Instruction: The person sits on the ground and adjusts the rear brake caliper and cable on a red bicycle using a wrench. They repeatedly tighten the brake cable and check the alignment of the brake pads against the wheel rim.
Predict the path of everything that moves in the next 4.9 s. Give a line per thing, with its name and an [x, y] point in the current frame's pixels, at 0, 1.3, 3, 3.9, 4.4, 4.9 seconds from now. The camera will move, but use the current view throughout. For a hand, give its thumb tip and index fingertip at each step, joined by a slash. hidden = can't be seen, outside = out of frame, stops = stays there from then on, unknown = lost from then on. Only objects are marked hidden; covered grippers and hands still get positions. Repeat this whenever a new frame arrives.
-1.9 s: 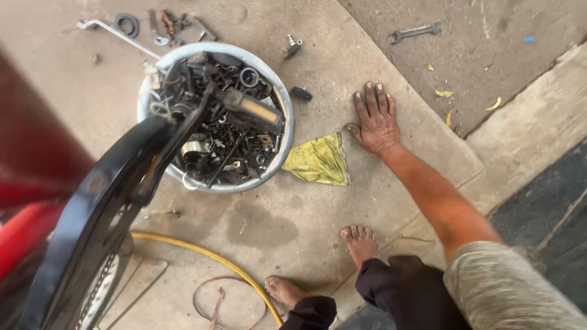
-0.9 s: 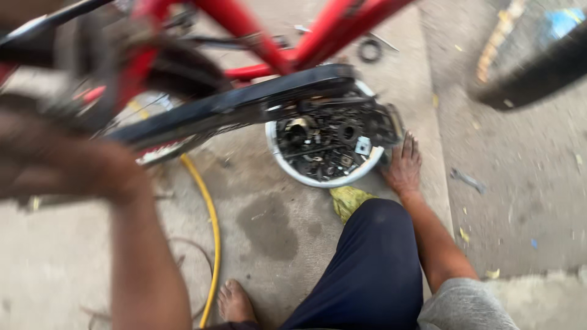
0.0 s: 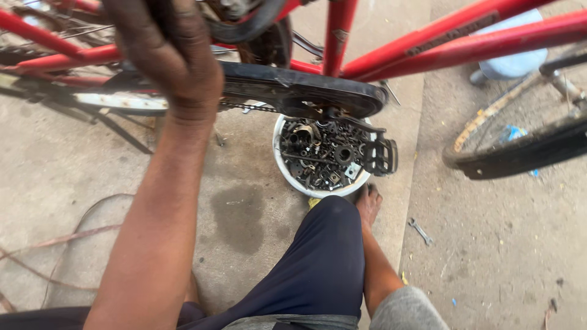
small steel open-end wrench: hidden [270, 101] [265, 146] [234, 104] [229, 63] [218, 47]
worn brake pad: hidden hidden hidden hidden [202, 19] [194, 10]
right hand: [361, 194]/[365, 180] [258, 120]/[255, 112] [260, 152]/[268, 150] [229, 122]/[226, 119] [229, 77]/[225, 85] [221, 60]/[213, 66]

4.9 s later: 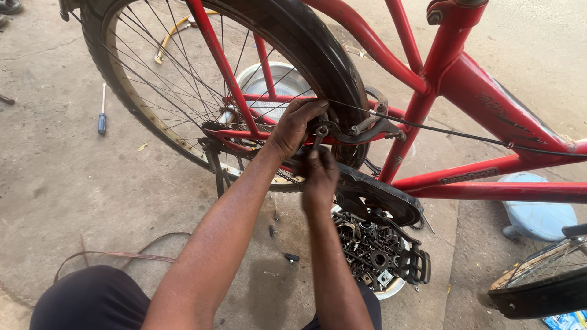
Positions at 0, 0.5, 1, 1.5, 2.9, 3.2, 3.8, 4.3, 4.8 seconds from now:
small steel open-end wrench: [317, 142] [340, 139] [323, 165] [318, 149] [321, 139] [337, 133] [296, 157] [314, 144] hidden
worn brake pad: [317, 123] [316, 124] [315, 128] [317, 124] [307, 124] [309, 124] [306, 123] stops
left hand: [324, 101]/[331, 116] [316, 99]/[323, 115] [316, 101]/[325, 116] [319, 98]/[329, 114] [309, 104]/[317, 112] [311, 104]/[317, 107] stops
right hand: [317, 149]/[310, 151] [347, 156]/[348, 156] [316, 175]/[311, 174] [318, 154]/[315, 153] [323, 152]/[322, 152] [343, 142]/[346, 132] [300, 159]/[296, 157] [314, 152]/[313, 150] [322, 118]/[327, 107]

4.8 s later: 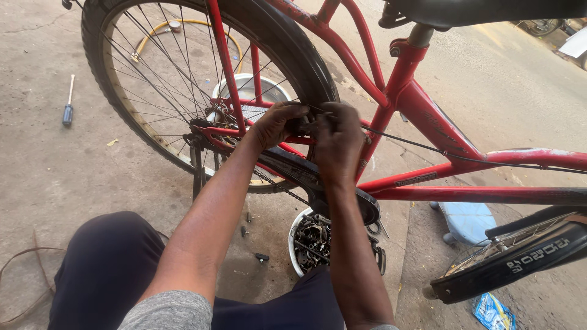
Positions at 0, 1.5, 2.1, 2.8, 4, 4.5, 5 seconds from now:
small steel open-end wrench: hidden [322, 219] [293, 163] [302, 165] [298, 239] [280, 229] [283, 234]
black replacement brake pad: [261, 258] [261, 258] [261, 258] [261, 258] [261, 258] [261, 258] [270, 240]
right hand: [321, 116]/[325, 107] [305, 206]/[310, 222] [317, 127]/[309, 130] [326, 135]/[319, 134] [308, 216]/[302, 216] [278, 232]/[279, 230] [270, 248]/[277, 244]

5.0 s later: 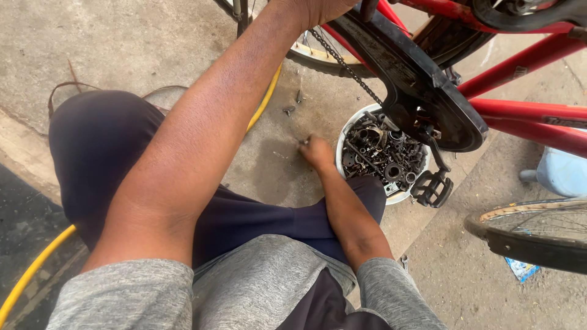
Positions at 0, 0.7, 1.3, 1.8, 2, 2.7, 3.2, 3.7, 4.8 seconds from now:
small steel open-end wrench: [318, 140] [323, 160] [324, 145] [324, 152] [323, 152] [324, 152] [325, 157] [323, 158] [333, 164]
black replacement brake pad: [303, 145] [322, 137] [343, 128] [346, 117] [342, 113] [347, 117] [340, 117] [343, 121] [363, 129]
worn brake pad: hidden outside [341, 87] [353, 78] [352, 76] [354, 78] [345, 77] [345, 78] hidden
left hand: outside/[367, 15] [386, 16]/outside [341, 109]/[334, 94] [343, 101]/[334, 90] [339, 98]/[332, 88] [330, 102]/[331, 94] [340, 99]/[329, 92] [348, 105]/[339, 82] [364, 117]/[356, 102]
right hand: [300, 149]/[308, 145] [321, 135]/[318, 123] [348, 106]/[344, 104] [344, 108]/[346, 102] [346, 103]/[339, 105] [335, 111]/[337, 103] [334, 110]/[336, 103] [344, 107]/[342, 105] [357, 115]/[361, 114]

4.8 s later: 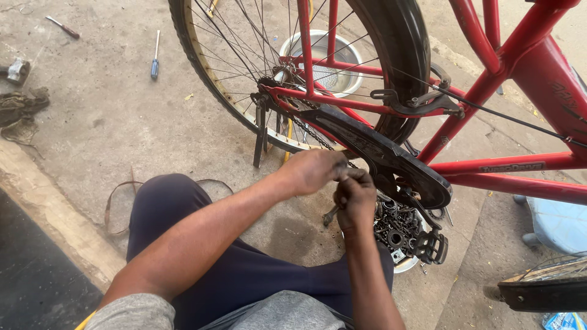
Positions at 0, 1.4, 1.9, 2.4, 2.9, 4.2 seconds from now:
small steel open-end wrench: [331, 214] hidden hidden hidden hidden [419, 147]
black replacement brake pad: [343, 174] [321, 122] [369, 93] [367, 94] [367, 95] [373, 89]
left hand: [347, 173]/[341, 164] [326, 121]/[323, 123] [371, 84]/[381, 84] [370, 89]/[373, 84] [370, 89]/[378, 87] [368, 85]/[380, 87]
right hand: [344, 174]/[347, 173] [342, 190]/[346, 188] [345, 208]/[348, 205] [343, 211]/[345, 209] [341, 190]/[344, 187] [376, 106]/[379, 103]

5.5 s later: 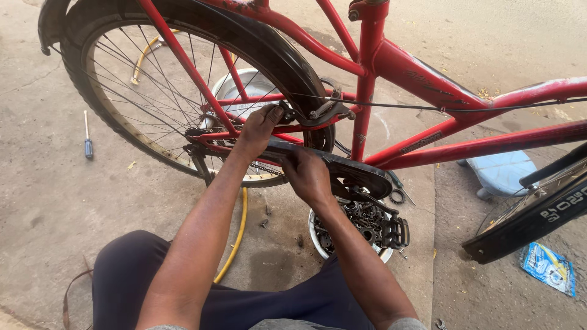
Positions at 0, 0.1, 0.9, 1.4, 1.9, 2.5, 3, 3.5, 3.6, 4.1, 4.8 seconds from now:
small steel open-end wrench: hidden hidden [302, 299] [284, 287] [287, 128] [291, 121] [282, 159] [306, 241] [299, 250] [259, 281] hidden
black replacement brake pad: [283, 114] [283, 112] [284, 111] [282, 116] [280, 115] [274, 118] [273, 116] [278, 111] [275, 110] [273, 115] [270, 114]
left hand: [281, 107]/[285, 111] [280, 104]/[282, 114] [282, 95]/[283, 110] [280, 94]/[288, 103] [279, 96]/[285, 95] [275, 96]/[282, 98] [273, 96]/[281, 96] [274, 97]/[281, 95] [274, 98]/[281, 95] [273, 99]/[281, 95] [269, 96]/[280, 97]
right hand: [282, 159]/[290, 160] [282, 165]/[289, 168] [293, 259]/[289, 271] [284, 280]/[282, 278] [308, 127]/[310, 120] [302, 123]/[307, 124] [281, 174]/[277, 177] [296, 205]/[287, 198] [291, 211]/[283, 208] [259, 282]/[254, 284] [287, 120]/[286, 119]

